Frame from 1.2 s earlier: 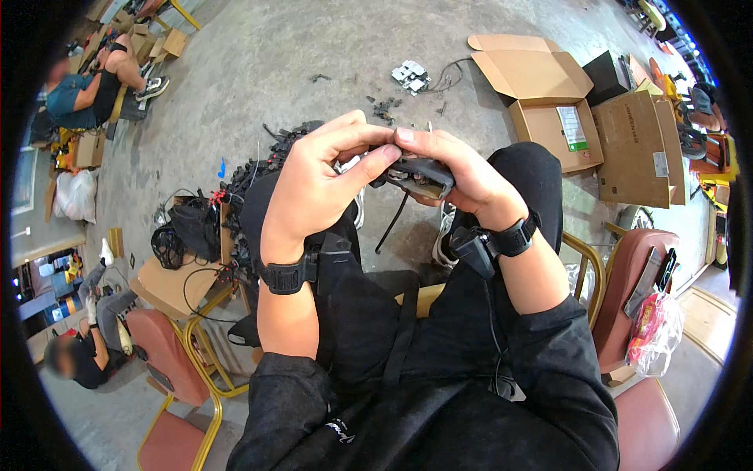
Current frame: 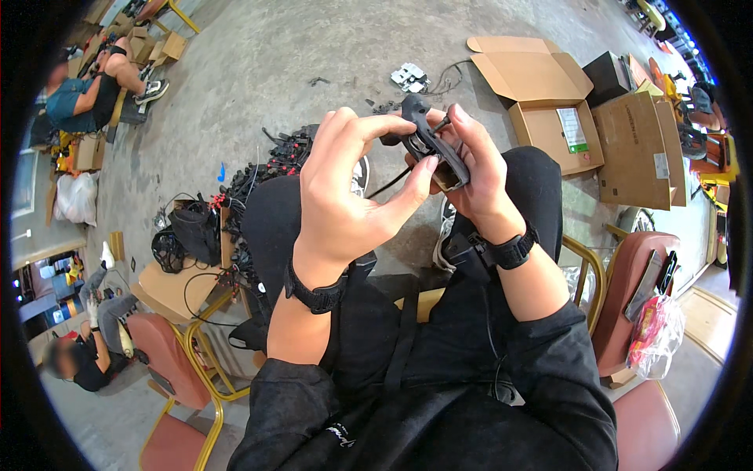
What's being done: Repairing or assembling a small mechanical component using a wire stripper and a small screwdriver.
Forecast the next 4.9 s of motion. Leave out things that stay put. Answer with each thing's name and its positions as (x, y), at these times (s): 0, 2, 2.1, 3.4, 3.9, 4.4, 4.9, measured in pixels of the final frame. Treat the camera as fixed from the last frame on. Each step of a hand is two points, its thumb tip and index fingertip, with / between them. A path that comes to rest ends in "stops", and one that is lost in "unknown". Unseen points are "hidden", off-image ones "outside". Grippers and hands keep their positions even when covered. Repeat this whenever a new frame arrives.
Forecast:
black brake lever assembly with cable: (431, 145) (465, 120) (465, 120) (455, 121) (456, 123) (460, 120) (451, 123)
small metal nut: hidden hidden hidden (350, 124) (358, 123) (367, 121) (378, 118)
left hand: (413, 160)/(404, 128) (353, 128)/(368, 120) (358, 127)/(374, 118) (345, 130)/(362, 105) (354, 111)/(371, 118) (349, 103)/(360, 122) (378, 121)/(389, 109)
right hand: (458, 103)/(403, 123) (480, 95)/(413, 87) (479, 95)/(412, 87) (469, 96)/(407, 92) stops

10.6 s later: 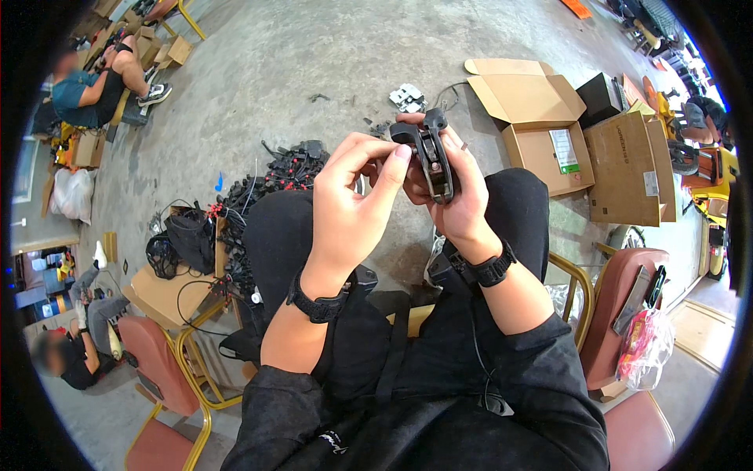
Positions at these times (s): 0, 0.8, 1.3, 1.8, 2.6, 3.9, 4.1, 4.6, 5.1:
black brake lever assembly with cable: (431, 154) (428, 156) (429, 156) (432, 154) (444, 162) (447, 163) (447, 160) (420, 157) (466, 187)
silver hex key: (465, 146) (462, 146) (463, 146) (468, 140) (471, 145) (399, 161) (396, 162) (377, 164) hidden
small metal nut: hidden hidden hidden (412, 155) (422, 164) (429, 170) (427, 167) hidden hidden
left hand: (399, 163)/(399, 148) (405, 164)/(401, 152) (405, 159)/(403, 153) (407, 166)/(405, 146) (419, 176)/(415, 150) outside/(475, 433) outside/(447, 460) (579, 461)/(658, 359) unknown
right hand: (450, 135)/(404, 118) (446, 137)/(401, 120) (446, 137)/(405, 118) (449, 137)/(414, 122) (464, 136)/(421, 122) (463, 148)/(414, 132) (463, 146)/(409, 130) (430, 140)/(398, 131) (478, 170)/(455, 166)

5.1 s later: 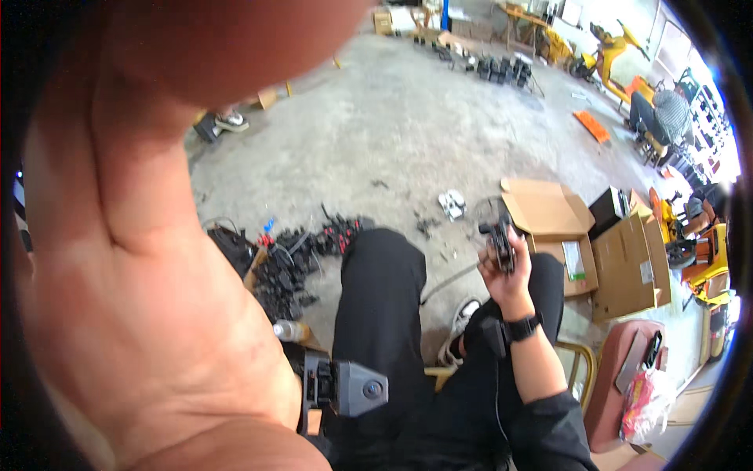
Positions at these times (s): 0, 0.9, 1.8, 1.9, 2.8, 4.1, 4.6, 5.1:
black brake lever assembly with cable: (502, 244) (539, 231) (498, 254) (489, 257) (545, 301) (475, 322) (462, 320) (473, 332)
green and yellow handled pliers: hidden hidden (344, 378) (340, 356) (433, 275) (433, 311) (430, 307) (436, 319)
silver hex key: hidden hidden (453, 259) (444, 256) (544, 240) (505, 300) (500, 307) (498, 309)
left hand: outside/(123, 417) (249, 275)/(239, 250) (349, 364)/(351, 371) (344, 352)/(346, 358) (434, 298)/(455, 263) (464, 310)/(455, 281) (464, 307)/(453, 278) (467, 312)/(457, 285)
right hand: (512, 231)/(496, 229) (562, 226)/(524, 214) (525, 235)/(477, 225) (518, 239)/(472, 250) (580, 297)/(549, 267) (474, 330)/(490, 289) (453, 315)/(462, 291) (468, 337)/(467, 303)

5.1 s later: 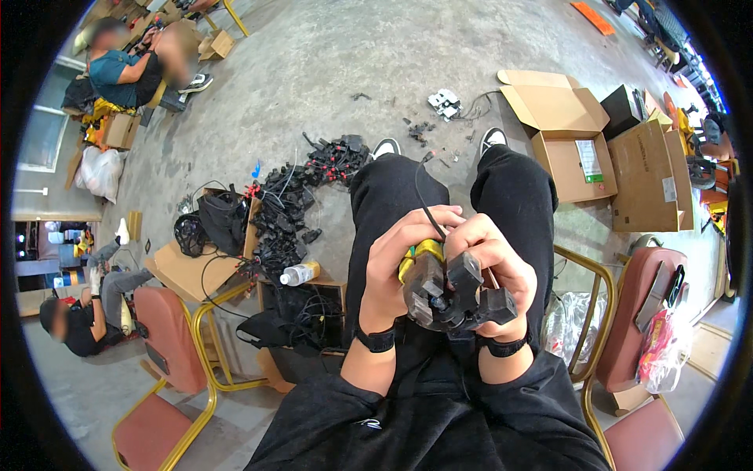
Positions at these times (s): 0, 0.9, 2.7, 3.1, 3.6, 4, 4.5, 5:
black brake lever assembly with cable: (464, 300) (456, 307) (460, 317) (457, 314) (455, 294) (461, 281) (449, 288) (428, 286)
green and yellow handled pliers: (421, 278) (416, 279) (419, 284) (417, 281) (414, 264) (424, 259) (415, 262) (393, 267)
silver hex key: (492, 278) (487, 284) hidden hidden hidden (494, 258) (491, 269) (482, 266)
left hand: (460, 265)/(444, 234) (456, 263)/(448, 230) (461, 271)/(454, 227) (461, 273)/(451, 235) (450, 246)/(437, 221) (453, 251)/(443, 219) (447, 247)/(435, 222) (421, 231)/(408, 216)
right hand: (453, 317)/(451, 269) (453, 304)/(447, 279) (460, 308)/(458, 293) (460, 307)/(455, 290) (454, 304)/(455, 271) (457, 284)/(471, 262) (446, 305)/(458, 266) (440, 322)/(447, 248)

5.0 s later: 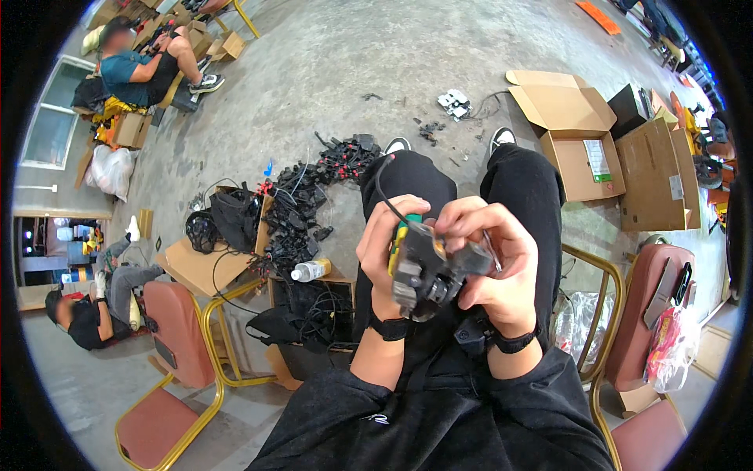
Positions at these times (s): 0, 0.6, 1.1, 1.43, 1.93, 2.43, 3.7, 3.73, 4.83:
black brake lever assembly with cable: (438, 273) (334, 266) (337, 262) (336, 260) (335, 258) (366, 246) (412, 269) (412, 269) (374, 259)
green and yellow handled pliers: (404, 257) (359, 229) (365, 226) (365, 223) (365, 223) (377, 217) (385, 249) (385, 249) (377, 228)
silver hex key: (491, 250) (559, 235) (562, 213) (570, 214) (561, 207) (562, 217) (489, 266) (489, 266) (430, 289)
left hand: (431, 223)/(418, 207) (377, 212)/(382, 199) (379, 213)/(382, 198) (378, 212)/(381, 197) (380, 212)/(381, 198) (391, 209)/(398, 201) (420, 218)/(409, 204) (420, 218)/(409, 204) (408, 211)/(402, 202)
right hand: (450, 305)/(456, 233) (576, 267)/(565, 188) (572, 230)/(591, 187) (595, 231)/(600, 193) (558, 205)/(550, 176) (566, 216)/(543, 206) (456, 310)/(442, 276) (455, 310)/(442, 276) (437, 303)/(408, 301)

